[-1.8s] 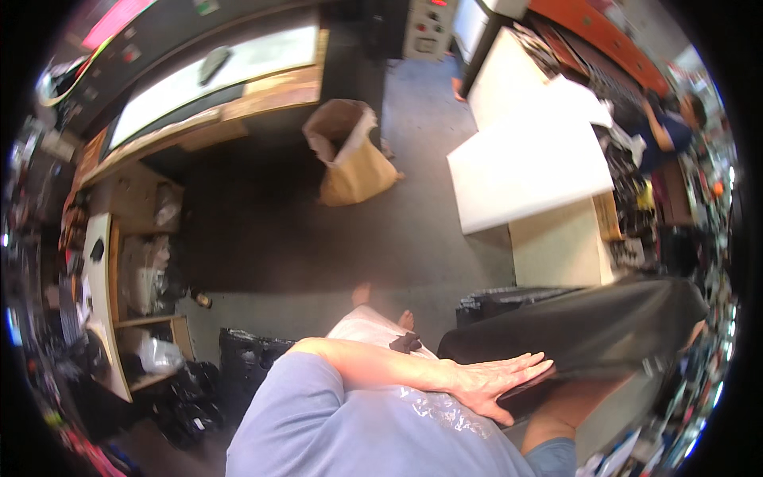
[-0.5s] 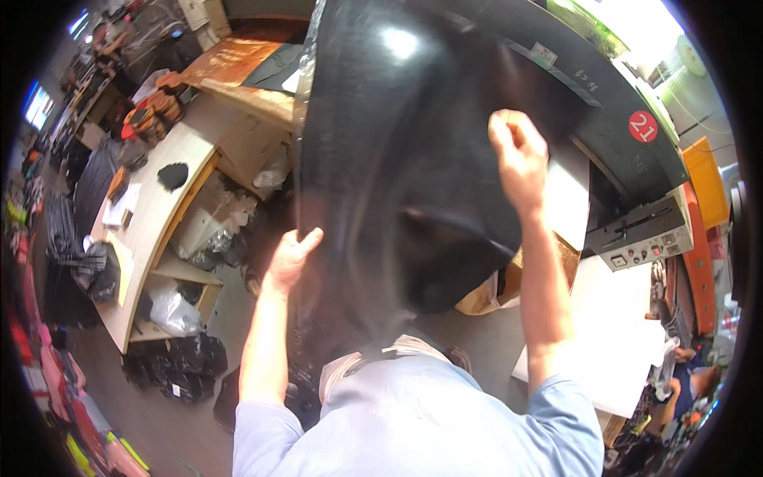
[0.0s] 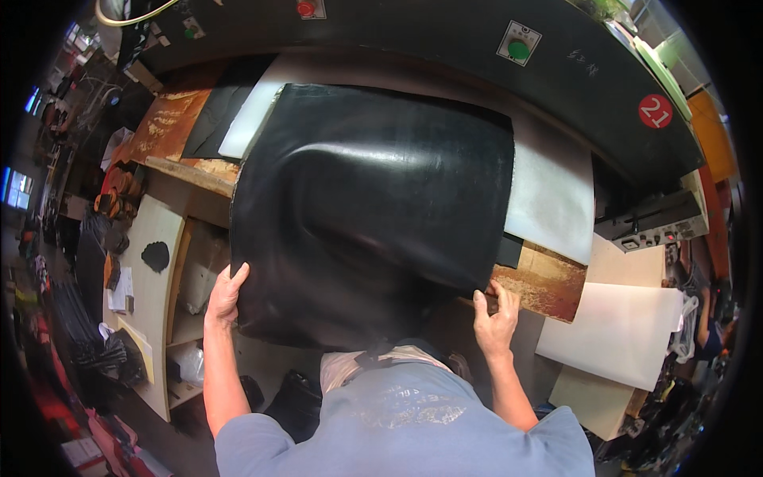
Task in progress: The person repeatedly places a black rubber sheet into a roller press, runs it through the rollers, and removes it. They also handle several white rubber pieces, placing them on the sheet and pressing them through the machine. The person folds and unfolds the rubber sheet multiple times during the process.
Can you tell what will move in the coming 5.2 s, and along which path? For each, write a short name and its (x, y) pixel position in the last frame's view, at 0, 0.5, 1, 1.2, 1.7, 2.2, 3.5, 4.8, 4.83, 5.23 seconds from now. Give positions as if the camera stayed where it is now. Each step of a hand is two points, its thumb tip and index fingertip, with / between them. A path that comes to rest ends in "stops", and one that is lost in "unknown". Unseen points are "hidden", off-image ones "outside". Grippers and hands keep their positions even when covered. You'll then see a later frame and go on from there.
large black rubber sheet: (372, 209) (365, 192) (349, 170) (355, 170) (373, 161) (375, 142) (364, 132) (350, 134) stops
sole-shaped metal cutting die: (488, 162) (488, 162) (488, 162) (488, 162) (498, 159) (484, 160) (446, 159) (270, 100) (269, 99) (262, 99)
left hand: (246, 265)/(255, 259) (230, 238)/(239, 238) (235, 145)/(241, 148) (244, 131)/(248, 126) (340, 154)/(343, 119) (354, 145)/(362, 115) (292, 137)/(290, 114) (253, 136)/(254, 111) (252, 136)/(253, 111) (250, 138)/(255, 117)
right hand: (479, 296)/(493, 285) (448, 296)/(445, 301) (455, 269)/(459, 270) (470, 250)/(474, 248) (494, 179)/(518, 175) (459, 174)/(501, 160) (441, 190)/(458, 141) (270, 143)/(287, 103) (268, 143)/(284, 102) (263, 142)/(277, 103)

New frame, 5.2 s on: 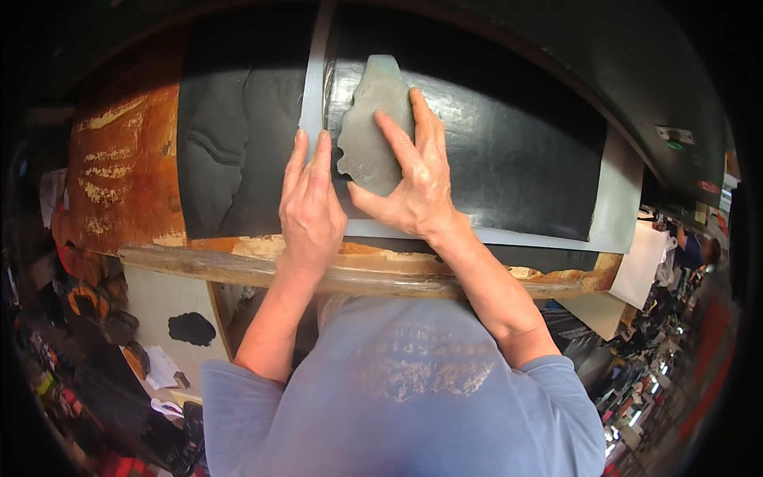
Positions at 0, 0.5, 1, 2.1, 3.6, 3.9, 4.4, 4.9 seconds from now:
sole-shaped metal cutting die: (376, 128) (387, 146) (387, 146) (387, 146) (387, 146) hidden hidden hidden
wooden sliding press tray with white cutting board: (370, 250) (433, 241) (453, 222) (391, 235) (446, 224) (469, 213) (487, 206) (468, 199)
left hand: (321, 175)/(328, 140) (363, 247)/(364, 245) (383, 220)/(368, 231) (325, 176)/(329, 135) (381, 221)/(384, 219) (376, 199)/(375, 198) (381, 170)/(374, 171) (394, 175)/(386, 177)
right hand: (359, 185)/(377, 114) (569, 171)/(565, 167) (574, 219)/(564, 227) (400, 169)/(426, 122) (649, 172)/(635, 170) (640, 216)/(628, 213) (571, 198)/(564, 207) (558, 189)/(552, 199)

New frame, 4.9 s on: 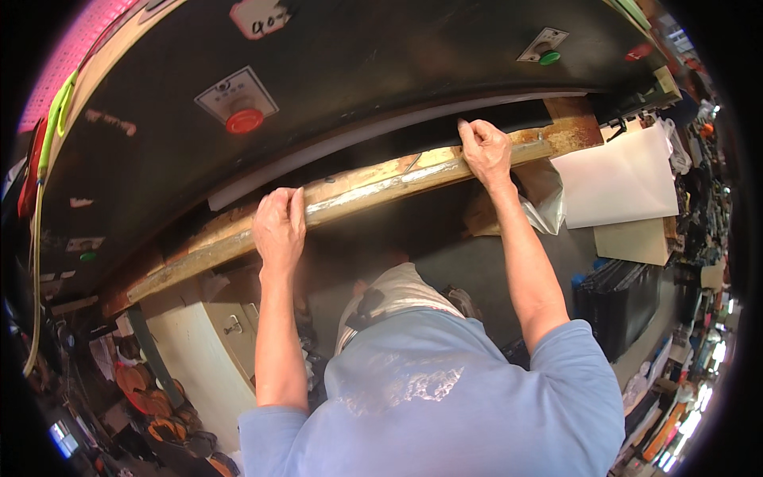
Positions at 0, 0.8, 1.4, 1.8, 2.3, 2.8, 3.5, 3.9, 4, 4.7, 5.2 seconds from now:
sole-shaped metal cutting die: hidden (323, 190) (392, 169) (389, 166) (382, 168) (382, 168) (382, 168) (387, 154) (405, 129) (427, 145) (439, 147)
wooden sliding press tray with white cutting board: (364, 176) (371, 272) (371, 272) (371, 272) (409, 250) (412, 242) (391, 256) (391, 256) (391, 256) (391, 256) (401, 246)
left hand: (298, 190)/(292, 195) (297, 221)/(290, 186) (301, 232)/(294, 203) (322, 265)/(325, 246) (348, 269)/(346, 270) (362, 269)/(355, 275) (352, 248)/(346, 245) (347, 198)/(341, 165) (343, 202)/(338, 167) (334, 202)/(332, 171) (366, 264)/(367, 265)
right hand: (461, 123)/(467, 136) (325, 221)/(319, 165) (397, 212)/(392, 169) (403, 202)/(405, 160) (557, 94)/(548, 102) (485, 195)/(489, 202) (398, 198)/(410, 149) (395, 185)/(391, 131) (425, 168)/(418, 117) (435, 190)/(436, 146) (527, 102)/(521, 102)

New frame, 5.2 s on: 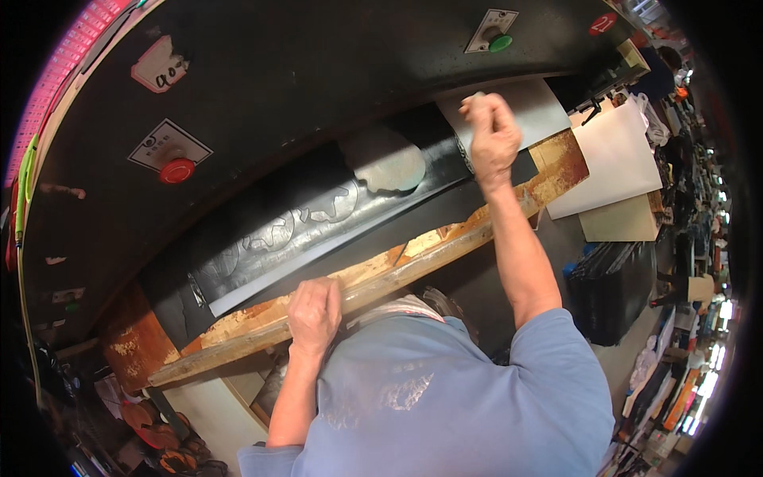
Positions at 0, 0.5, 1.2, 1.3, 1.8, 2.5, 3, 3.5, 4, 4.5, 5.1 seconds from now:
sole-shaped metal cutting die: (384, 160) hidden hidden hidden (357, 165) (423, 112) (419, 119) (405, 120) (403, 118) hidden hidden
wooden sliding press tray with white cutting board: (364, 262) (375, 251) (386, 238) (387, 236) (384, 250) (384, 250) (384, 250) (384, 250) (386, 246) (391, 239) (394, 227)
left hand: (332, 284)/(332, 285) (326, 267)/(316, 282) (321, 261)/(312, 278) (321, 263)/(313, 279) (323, 255)/(320, 260) (349, 185)/(342, 157) (347, 185)/(342, 161) (346, 184)/(342, 163) (377, 260)/(374, 252) (365, 245)/(360, 249) (374, 239)/(364, 250)
right hand: (469, 98)/(464, 99) (474, 174)/(478, 186) (461, 184)/(466, 194) (462, 189)/(468, 198) (362, 196)/(377, 139) (457, 138)/(415, 93) (417, 160)/(425, 114) (420, 157)/(409, 122) (416, 154)/(421, 118) (481, 60)/(485, 66) (474, 173)/(478, 176)

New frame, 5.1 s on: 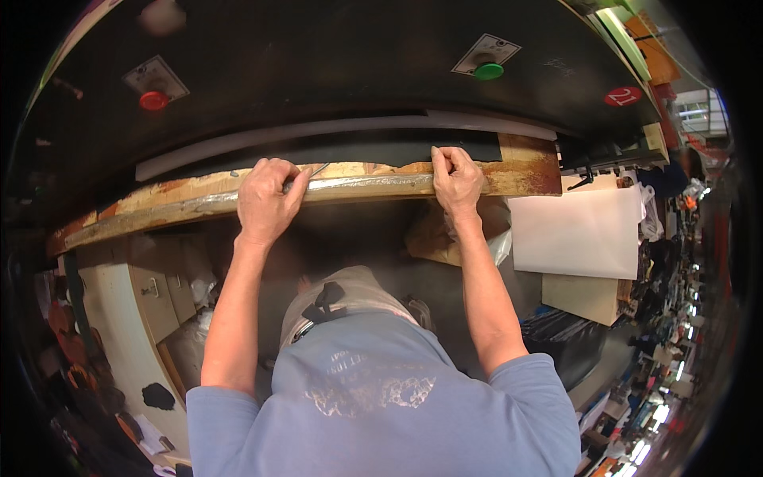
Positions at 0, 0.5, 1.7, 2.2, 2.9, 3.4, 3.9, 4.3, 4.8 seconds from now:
large black rubber sheet: (287, 117) (287, 117) (287, 117) (287, 117) (300, 116) (297, 121) (296, 126) (263, 94) (263, 94)
wooden sliding press tray with white cutting board: (334, 173) (312, 190) (291, 275) stops
bunch of black rubber sole cutouts: hidden hidden (386, 86) (386, 86) (385, 67) (378, 67) (262, 17) (303, 110) (204, 117)
left hand: (305, 171)/(292, 178) (311, 188)/(298, 189) (314, 122)/(309, 91) (314, 121)/(309, 93) (400, 112)/(390, 72) (392, 91)/(386, 70) (255, 11)/(266, 6) (281, 99)/(303, 78) (155, 114)/(151, 109)
right hand: (436, 150)/(439, 157) (442, 150)/(443, 162) (422, 117)/(437, 95) (409, 113)/(431, 112) (423, 86)/(402, 91) (415, 88)/(386, 96) (412, 108)/(406, 128) (328, 95)/(315, 78) (200, 92)/(211, 104)

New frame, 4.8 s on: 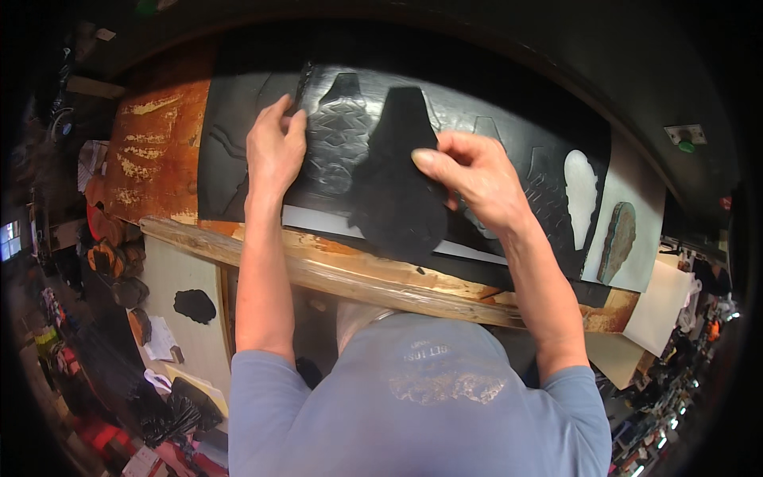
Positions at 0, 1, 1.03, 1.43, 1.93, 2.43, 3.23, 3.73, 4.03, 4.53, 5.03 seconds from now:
large black rubber sheet: (447, 125) (441, 130) (442, 132) (408, 132) (463, 154) (462, 153) (462, 153) (483, 156) (509, 165) (509, 165) (501, 164)
bunch of black rubber sole cutouts: (399, 179) (352, 151) (342, 167) (435, 182) (429, 156) (440, 193) (493, 175) (488, 177) (513, 258) (532, 198) (543, 196)
left hand: (301, 113)/(289, 97) (313, 109)/(317, 97) (309, 111)/(312, 97) (342, 135)/(349, 121) (395, 123)/(388, 111) (359, 123)/(354, 109) (463, 140)/(451, 134) (474, 156)/(477, 138) (425, 154)/(432, 139) (508, 164)/(502, 165) (538, 170)/(543, 163)
right hand: (414, 159)/(418, 172) (357, 143)/(366, 128) (357, 159)/(364, 143) (441, 153)/(438, 144) (438, 128)/(451, 114) (454, 196)/(462, 187) (500, 155)/(515, 140) (497, 162)/(515, 143) (524, 264)/(545, 245) (539, 179)/(545, 169) (550, 177)/(569, 160)

